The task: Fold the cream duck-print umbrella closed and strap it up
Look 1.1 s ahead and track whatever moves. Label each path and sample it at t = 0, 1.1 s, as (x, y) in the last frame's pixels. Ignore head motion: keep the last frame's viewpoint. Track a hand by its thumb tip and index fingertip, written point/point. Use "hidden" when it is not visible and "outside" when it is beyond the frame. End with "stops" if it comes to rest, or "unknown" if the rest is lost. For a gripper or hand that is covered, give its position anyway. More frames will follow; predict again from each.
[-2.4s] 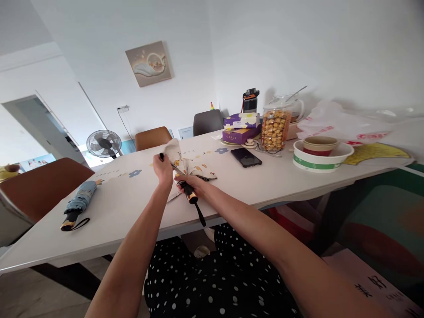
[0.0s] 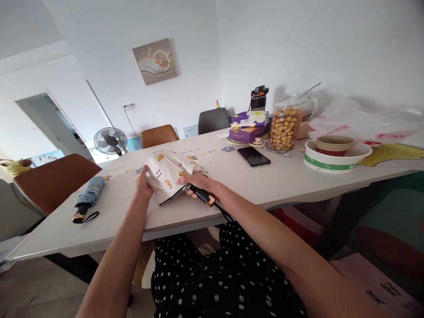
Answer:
cream duck-print umbrella: (178, 173) (185, 169)
left hand: (146, 166)/(149, 167) (181, 163)/(178, 161)

